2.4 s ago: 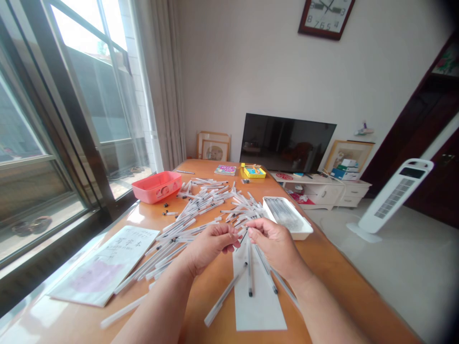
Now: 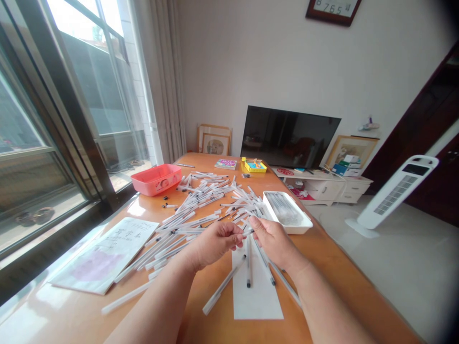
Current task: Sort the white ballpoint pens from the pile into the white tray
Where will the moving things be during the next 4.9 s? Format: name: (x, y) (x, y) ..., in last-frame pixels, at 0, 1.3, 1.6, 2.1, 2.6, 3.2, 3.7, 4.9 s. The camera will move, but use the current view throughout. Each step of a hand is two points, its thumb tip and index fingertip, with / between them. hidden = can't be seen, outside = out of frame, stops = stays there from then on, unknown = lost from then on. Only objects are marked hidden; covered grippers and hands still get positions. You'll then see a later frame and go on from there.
white ballpoint pen: hidden hidden hidden hidden hidden hidden (248, 218) (257, 213)
left hand: (247, 237)/(244, 242) (247, 236)/(243, 237) (246, 235)/(244, 247) (248, 235)/(246, 246) (249, 237)/(243, 247) (246, 226)/(244, 239) (221, 219)/(222, 216) (238, 215)/(238, 217)
right hand: (252, 220)/(256, 237) (251, 222)/(258, 235) (255, 219)/(263, 234) (256, 218)/(262, 232) (255, 218)/(262, 231) (257, 215)/(254, 226) (271, 213)/(271, 216) (279, 210)/(277, 213)

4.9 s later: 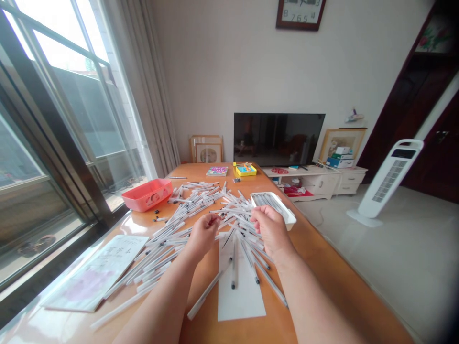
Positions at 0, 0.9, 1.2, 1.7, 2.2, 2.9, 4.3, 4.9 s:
white ballpoint pen: (237, 216) (228, 218) (221, 220) (223, 224) (224, 224) (215, 218) (262, 195) hidden
left hand: (220, 220)/(222, 222) (211, 214)/(212, 216) (211, 211)/(213, 215) (212, 210)/(212, 213) (212, 209)/(213, 212) (201, 209)/(200, 204) (225, 219)/(224, 223) (211, 212)/(212, 218)
right hand: (253, 211)/(254, 214) (244, 218)/(245, 220) (230, 226)/(229, 225) (226, 230)/(221, 225) (226, 230)/(221, 223) (229, 229)/(228, 222) (253, 204)/(254, 211) (280, 203)/(281, 207)

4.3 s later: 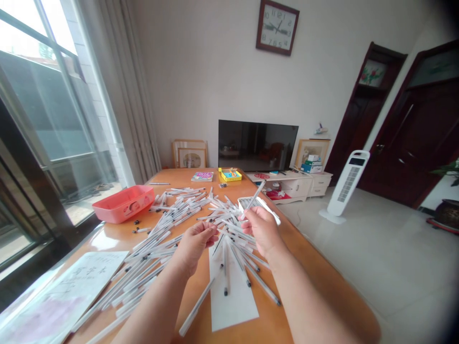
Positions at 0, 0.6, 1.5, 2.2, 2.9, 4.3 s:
thin black pen refill: hidden hidden hidden hidden (201, 235) (223, 233)
left hand: (217, 226)/(216, 230) (203, 220)/(203, 225) (184, 215)/(182, 219) (185, 236)/(187, 237) (188, 245)/(191, 243) (213, 235)/(215, 238)
right hand: (245, 210)/(245, 215) (267, 207)/(267, 211) (266, 208)/(264, 208) (241, 226)/(240, 233) (241, 226)/(239, 231) (231, 227)/(227, 228)

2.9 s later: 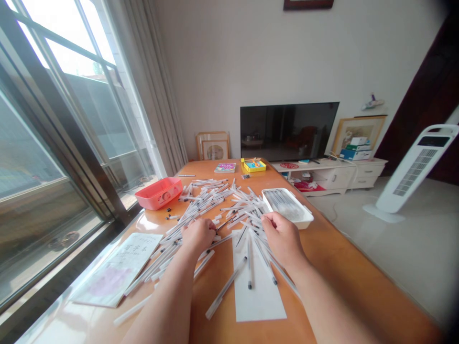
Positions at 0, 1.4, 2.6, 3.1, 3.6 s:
thin black pen refill: (224, 226) (245, 225) (255, 224) (266, 213) (268, 213)
left hand: (211, 234)/(215, 232) (235, 227)/(237, 229) (202, 226)/(203, 225) (228, 227)/(227, 228) (225, 229)/(224, 230)
right hand: (265, 219)/(262, 225) (254, 220)/(249, 221) (268, 216)/(267, 219) (284, 212)/(283, 213) (285, 210)/(284, 212)

